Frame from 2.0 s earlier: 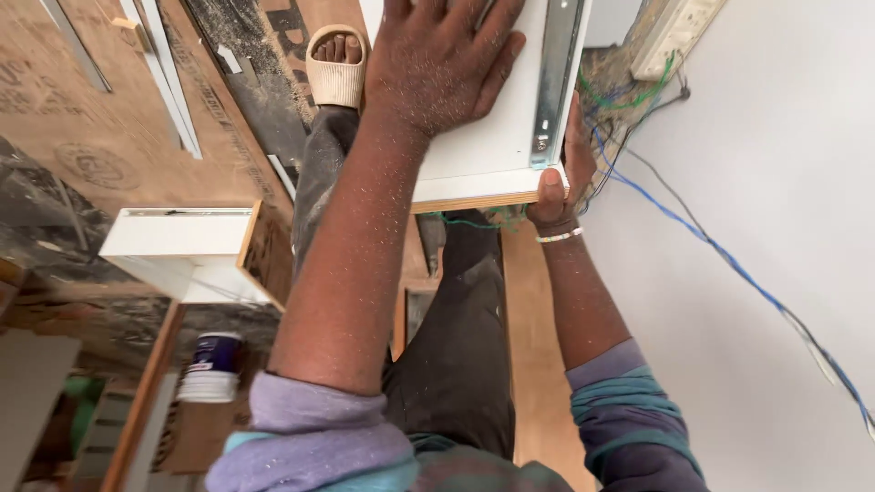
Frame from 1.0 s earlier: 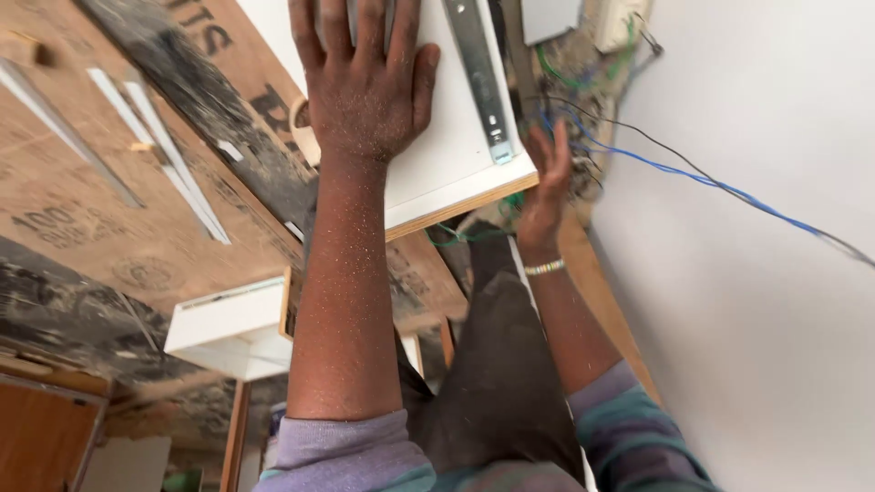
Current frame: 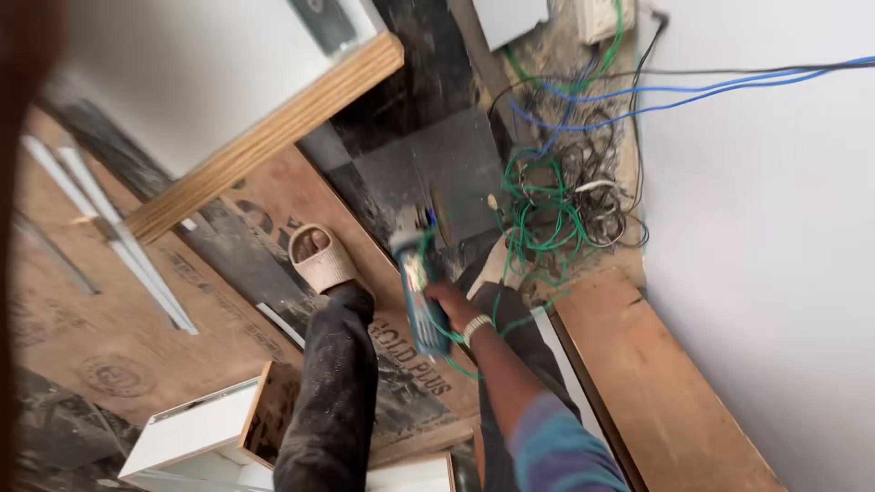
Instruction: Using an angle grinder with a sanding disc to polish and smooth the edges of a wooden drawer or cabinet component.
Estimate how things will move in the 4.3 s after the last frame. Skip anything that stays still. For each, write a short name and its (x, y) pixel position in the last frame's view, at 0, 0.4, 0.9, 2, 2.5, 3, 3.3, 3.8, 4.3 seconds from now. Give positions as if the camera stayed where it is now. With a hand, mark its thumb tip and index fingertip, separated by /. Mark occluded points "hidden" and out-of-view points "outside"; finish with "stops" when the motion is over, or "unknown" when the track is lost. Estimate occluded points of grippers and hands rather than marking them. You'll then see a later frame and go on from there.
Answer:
angle grinder with blue sanding disc: (421, 284) (444, 480) outside outside outside (198, 393) (208, 396) (195, 387) (352, 426)
white drawer with metal slide and plywood front: outside (105, 37) stops
right hand: (422, 288)/(424, 292) outside outside outside outside outside/(291, 430) outside/(289, 417) outside/(276, 423) outside/(400, 413)

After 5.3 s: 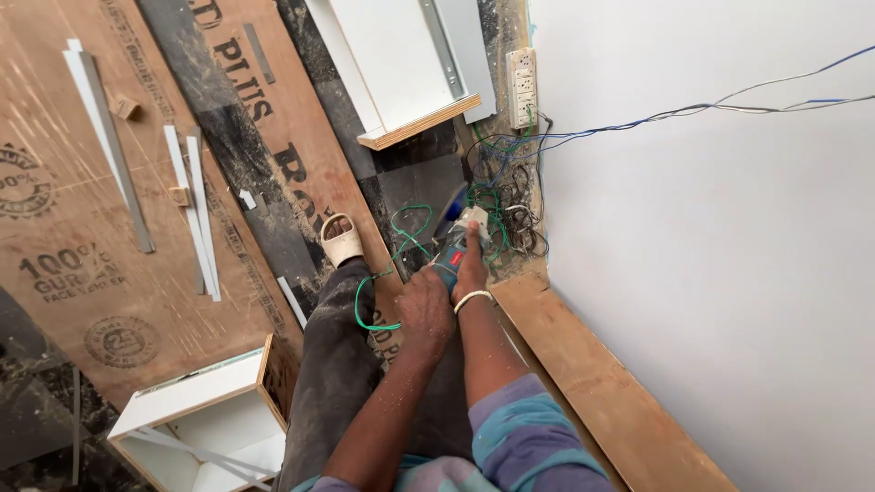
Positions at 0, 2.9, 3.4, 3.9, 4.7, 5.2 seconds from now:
angle grinder with blue sanding disc: (459, 239) (451, 134) (472, 126) (458, 131) (475, 135) (453, 149)
white drawer with metal slide and plywood front: (403, 66) (402, 83) (397, 86) (403, 89) (400, 91) (408, 90)
left hand: (439, 290)/(425, 275) (367, 17)/(353, 30) (358, 29)/(348, 41) (361, 28)/(351, 41) stops
right hand: (475, 220)/(456, 237) (441, 160)/(477, 142) (457, 152)/(494, 137) (446, 157)/(483, 143) (462, 160)/(500, 143) (440, 174)/(475, 163)

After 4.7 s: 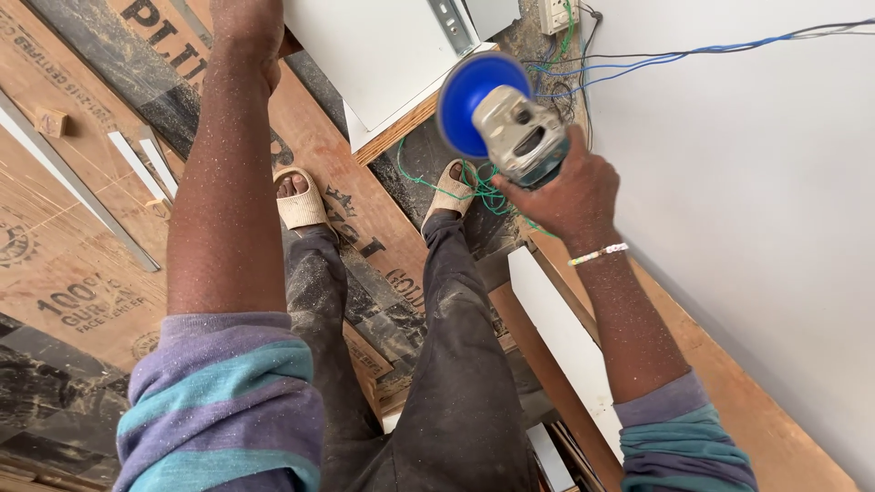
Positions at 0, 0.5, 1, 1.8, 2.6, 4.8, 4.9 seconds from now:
angle grinder with blue sanding disc: (514, 133) (480, 164) (532, 112) (592, 299) (661, 283) (643, 194) (639, 167)
white drawer with metal slide and plywood front: (383, 61) (394, 57) (380, 62) (371, 6) (327, 117) (435, 62) (423, 72)
left hand: outside outside outside outside (301, 187)/(319, 152) outside outside
right hand: (497, 180)/(557, 138) (465, 213)/(519, 176) (506, 166)/(571, 125) (569, 309)/(587, 284) (637, 297)/(647, 271) (610, 211)/(636, 174) (598, 199)/(621, 156)

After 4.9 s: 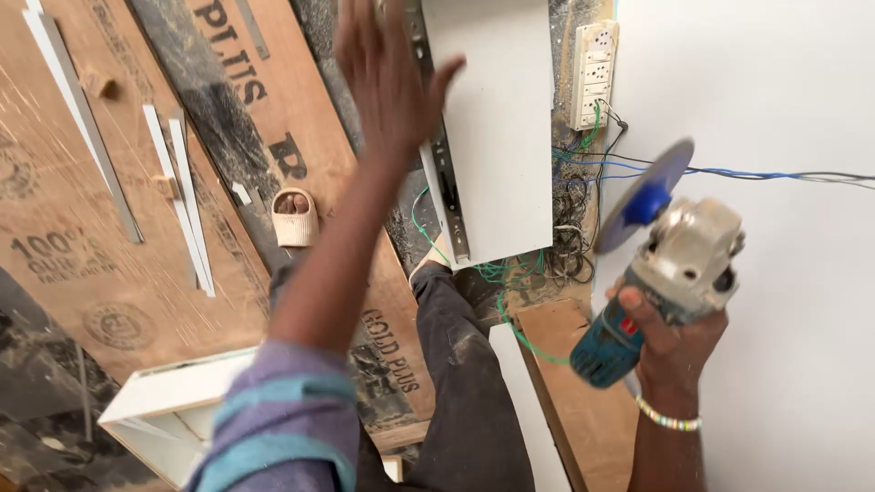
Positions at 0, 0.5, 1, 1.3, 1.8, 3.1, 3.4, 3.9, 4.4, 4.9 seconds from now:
angle grinder with blue sanding disc: (673, 273) (625, 221) (535, 135) (572, 123) (570, 101) (571, 103) (580, 107) (621, 92) (565, 100) (573, 99)
white drawer with metal slide and plywood front: (489, 130) (488, 183) (528, 183) (529, 178) (531, 168) (535, 165) (539, 162) (542, 156) (547, 157) (521, 200)
left hand: (462, 53)/outside (494, 247)/(433, 212) (543, 232)/(483, 197) (551, 225)/(492, 192) (552, 218)/(493, 185) (555, 215)/(498, 185) (559, 214)/(502, 183) (562, 213)/(507, 181) (564, 213)/(509, 179) (590, 218)/(583, 125)
right hand: (630, 292)/(654, 260) (576, 260)/(657, 212) (520, 187)/(588, 115) (551, 176)/(613, 106) (552, 159)/(626, 84) (552, 159)/(638, 88) (558, 167)/(637, 92) (593, 155)/(672, 86) (553, 160)/(620, 87) (555, 164)/(627, 86)

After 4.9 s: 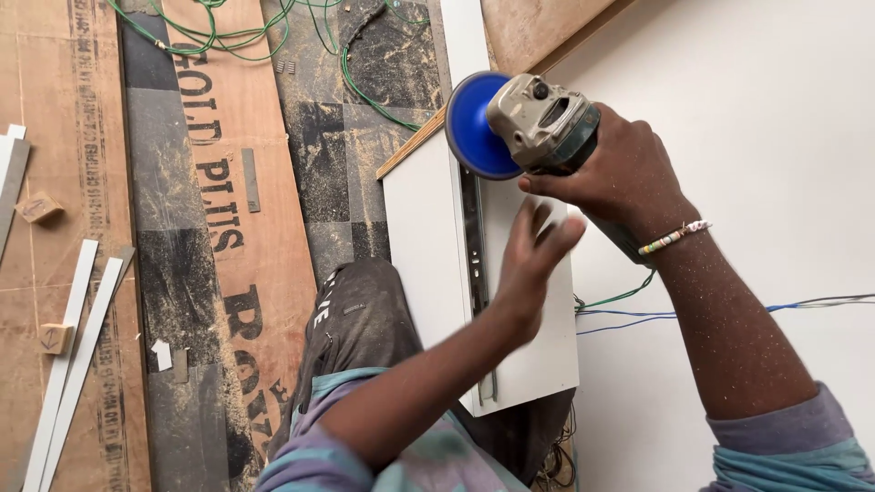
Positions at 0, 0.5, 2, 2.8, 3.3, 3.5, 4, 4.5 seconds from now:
angle grinder with blue sanding disc: (539, 126) (582, 133) (518, 117) (528, 128) (535, 131) (561, 139) stops
left hand: (573, 230)/(536, 197) (641, 169)/(613, 174) (625, 115)/(579, 117) (635, 107)/(592, 123) (647, 116)/(601, 133) (675, 128)/(632, 143) (669, 130)/(626, 148) (675, 137)/(628, 154)
right hand: (523, 189)/(579, 136) (556, 189)/(614, 157) (519, 175)/(553, 124) (538, 178)/(571, 124) (546, 179)/(573, 133) (567, 188)/(594, 155) (568, 193)/(597, 148) (572, 198)/(602, 152)

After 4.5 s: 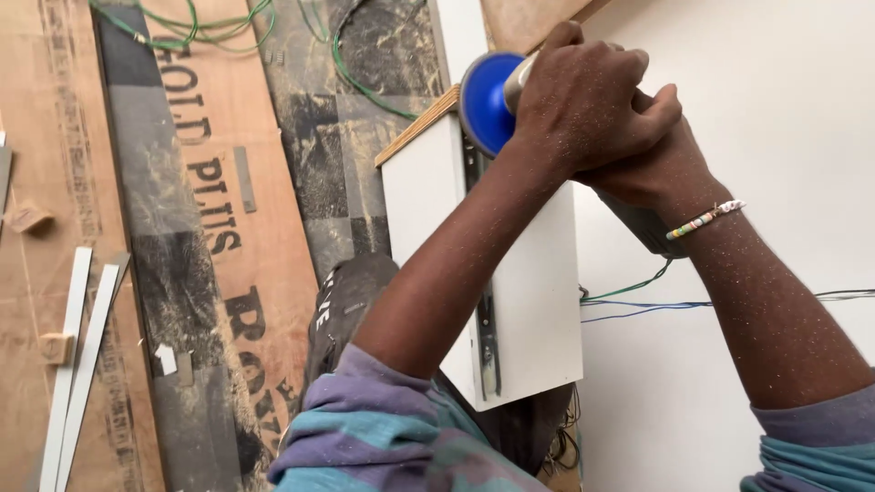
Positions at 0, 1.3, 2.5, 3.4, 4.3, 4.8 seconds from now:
angle grinder with blue sanding disc: (539, 107) (638, 137) (572, 140) (555, 134) (552, 139) (571, 134)
left hand: (669, 90)/(616, 113) (778, 141)/(720, 154) (709, 142)/(657, 148) (681, 131)/(637, 139) (680, 130)/(636, 141) (697, 134)/(652, 142)
right hand: (556, 166)/(588, 111) (645, 190)/(678, 152) (587, 209)/(619, 151) (569, 201)/(591, 144) (574, 205)/(607, 148) (583, 199)/(597, 149)

